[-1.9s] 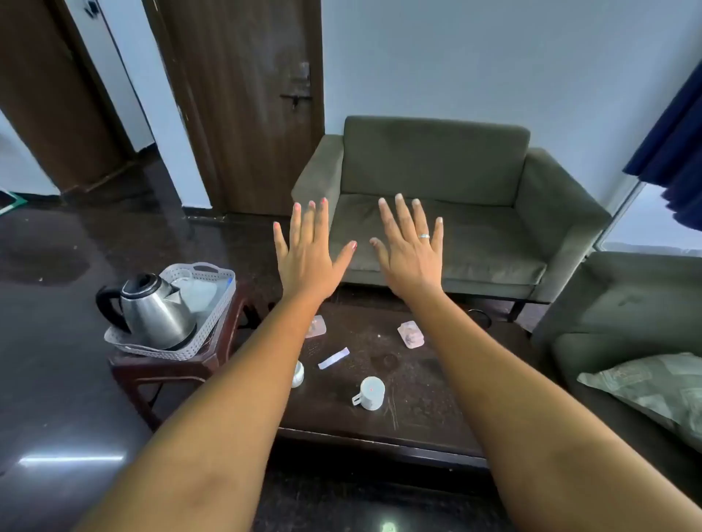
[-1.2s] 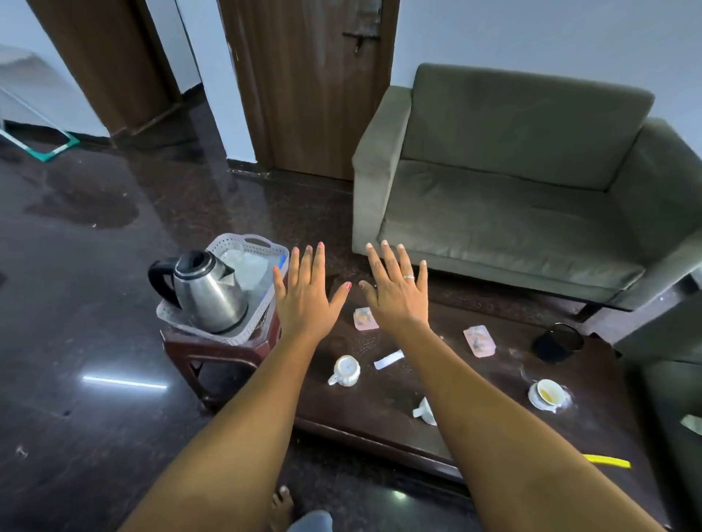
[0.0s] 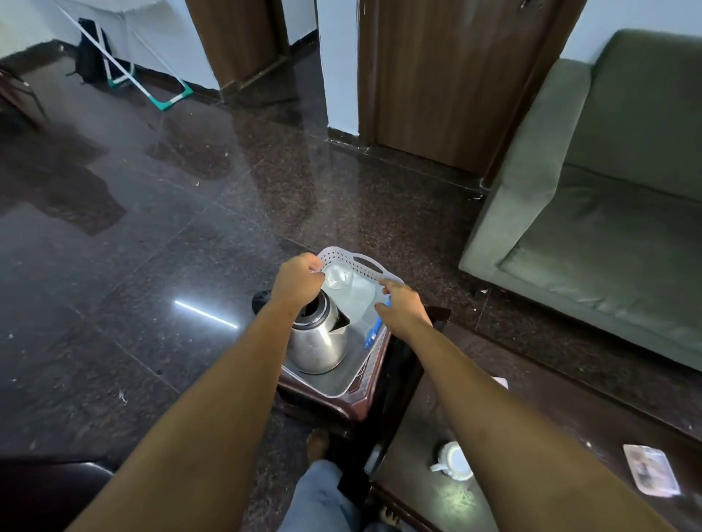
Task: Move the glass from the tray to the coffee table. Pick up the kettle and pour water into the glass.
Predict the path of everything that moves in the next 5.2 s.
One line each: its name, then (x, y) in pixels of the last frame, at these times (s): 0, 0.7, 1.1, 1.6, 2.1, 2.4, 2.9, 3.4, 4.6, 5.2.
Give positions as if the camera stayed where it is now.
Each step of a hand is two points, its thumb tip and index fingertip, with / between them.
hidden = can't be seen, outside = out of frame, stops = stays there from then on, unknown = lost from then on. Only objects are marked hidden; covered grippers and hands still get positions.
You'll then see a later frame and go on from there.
clear drinking glass: (338, 276) (338, 276) (338, 283) (361, 266) (455, 308) (570, 407) (656, 485) (626, 501) (618, 503) (624, 507)
left hand: (320, 275)/(321, 267) (313, 270)/(317, 269) (318, 280)/(329, 268) (340, 270)/(356, 248) (431, 326)/(456, 288) (549, 440)/(572, 387) (651, 508)/(673, 467) (631, 517)/(638, 476) (607, 496)/(603, 447) (444, 401)/(425, 377)
right hand: (379, 304)/(380, 280) (346, 291)/(357, 263) (335, 297)/(354, 264) (349, 277)/(373, 255) (436, 324)/(466, 296) (561, 444)/(598, 406) (658, 516)/(688, 482) (629, 516)/(655, 492) (644, 531)/(675, 485) (463, 427)/(472, 367)

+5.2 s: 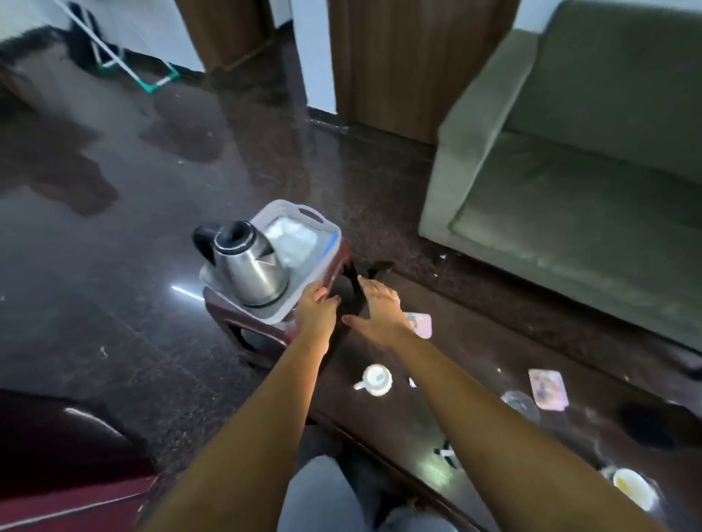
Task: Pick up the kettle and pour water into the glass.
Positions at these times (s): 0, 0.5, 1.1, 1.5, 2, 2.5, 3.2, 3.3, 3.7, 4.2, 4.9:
steel kettle with black handle: (248, 264) (248, 264) (262, 269) (266, 272) (286, 255) (348, 275) (475, 379) (481, 379) (475, 373) (463, 391) (466, 384)
left hand: (334, 300)/(324, 284) (203, 249)/(210, 255) (217, 219)/(236, 230) (226, 223)/(226, 223) (241, 200)/(250, 200) (321, 213)/(321, 215) (504, 334)/(448, 304) (512, 339)/(453, 301) (526, 351)/(473, 306) (524, 372)/(475, 337) (537, 367)/(490, 324)
right hand: (343, 316)/(361, 272) (240, 281)/(274, 259) (240, 277)/(284, 262) (254, 284)/(285, 264) (277, 274)/(301, 258) (337, 320)/(365, 305) (467, 432)/(478, 423) (471, 427)/(476, 418) (490, 423)/(487, 413) (510, 433)/(504, 423) (513, 430)/(505, 418)

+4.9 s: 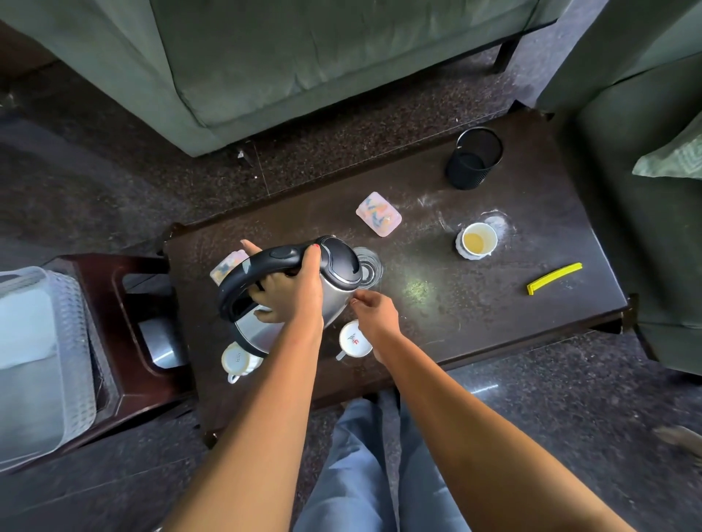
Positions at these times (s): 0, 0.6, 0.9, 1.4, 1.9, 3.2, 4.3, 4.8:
steel kettle with black handle: (302, 292) (301, 290) (301, 287) (303, 284) (299, 282) (282, 279) (268, 271) (263, 269)
left hand: (307, 243)/(236, 241) (317, 237)/(247, 232) (322, 235)/(253, 228) (326, 229)/(257, 224) (334, 222)/(264, 215) (328, 218)/(254, 201) (326, 216)/(270, 208) (327, 216)/(249, 188)
right hand: (355, 301)/(344, 296) (357, 300)/(345, 294) (358, 303)/(345, 293) (363, 309)/(344, 294) (367, 313)/(344, 292) (351, 317)/(330, 286) (344, 327)/(337, 316) (339, 340)/(330, 317)

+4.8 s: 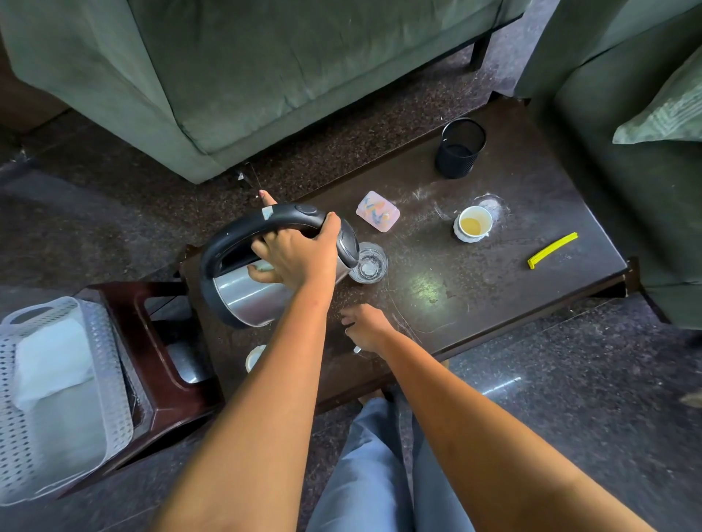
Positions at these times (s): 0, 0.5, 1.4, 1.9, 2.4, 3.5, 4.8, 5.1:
steel kettle with black handle: (278, 265) (280, 261) (281, 260) (283, 260) (284, 258) (284, 255) stops
left hand: (330, 210)/(257, 194) (331, 207)/(259, 190) (338, 208)/(275, 194) (340, 209)/(282, 195) (342, 209)/(278, 191) (345, 211)/(279, 186) stops
right hand: (354, 329)/(343, 311) (373, 270)/(367, 270) (354, 244)/(355, 231) (349, 246)/(354, 231) (346, 257)/(359, 234) (351, 284)/(359, 240) stops

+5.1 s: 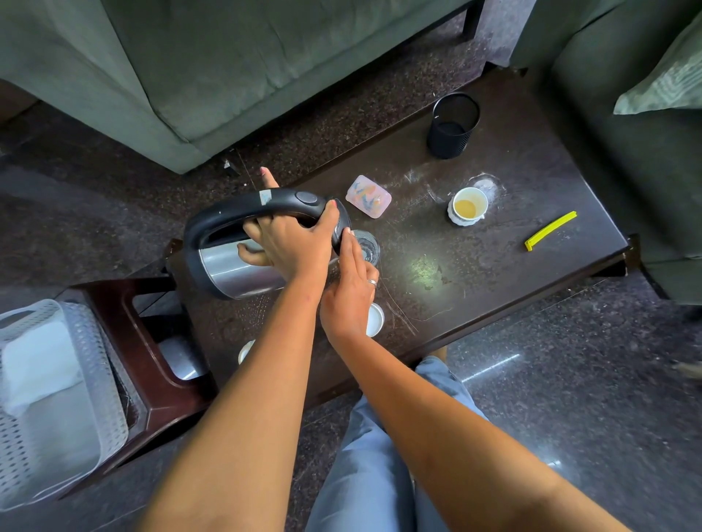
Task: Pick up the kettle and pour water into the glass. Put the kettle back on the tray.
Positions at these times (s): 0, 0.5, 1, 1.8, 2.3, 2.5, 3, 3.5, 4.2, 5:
steel kettle with black handle: (265, 246) (266, 244) (267, 243) (269, 243) (272, 241) (273, 241) (266, 251) (239, 281) outside outside
left hand: (331, 198)/(259, 171) (335, 198)/(262, 168) (335, 197)/(263, 168) (338, 198)/(268, 171) (344, 200)/(274, 169) (344, 201)/(276, 171) (271, 188)/(209, 192) (153, 250)/(177, 256) outside outside
right hand: (341, 282)/(348, 230) (340, 284)/(349, 229) (346, 285)/(351, 227) (347, 285)/(352, 228) (346, 278)/(355, 229) (347, 282)/(356, 231) (345, 294)/(346, 248) (294, 278)/(293, 253) (82, 416)/(15, 444) outside

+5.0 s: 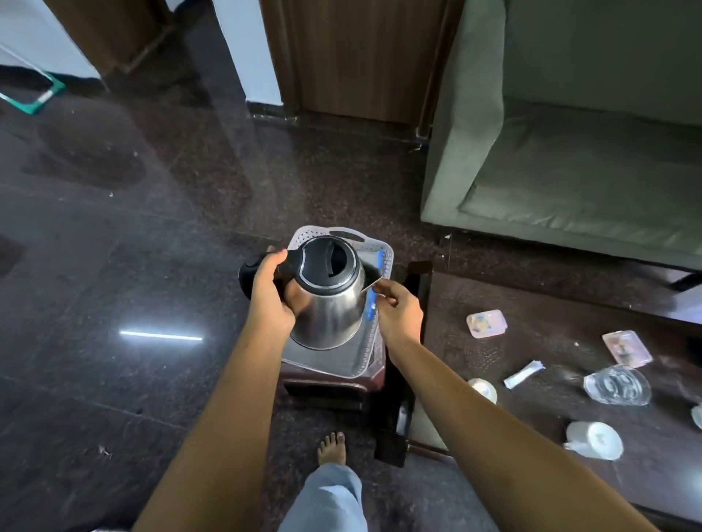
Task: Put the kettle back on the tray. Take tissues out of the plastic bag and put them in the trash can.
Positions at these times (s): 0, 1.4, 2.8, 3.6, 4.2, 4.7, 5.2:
steel kettle with black handle: (325, 293) (308, 312) (311, 319) stops
blue-zip plastic bag of tissues: (371, 263) (371, 263) (371, 263) (343, 251) (410, 156) (510, 277) (665, 405)
left hand: (288, 251)/(293, 252) (277, 278)/(281, 270) (321, 265)/(324, 259) (334, 250)/(338, 244) (421, 166)/(424, 184) (504, 247)/(508, 263) outside
right hand: (383, 301)/(372, 283) (359, 332)/(347, 310) (358, 294)/(359, 280) (366, 258)/(359, 244) (404, 199)/(413, 147) (603, 301)/(589, 281) outside

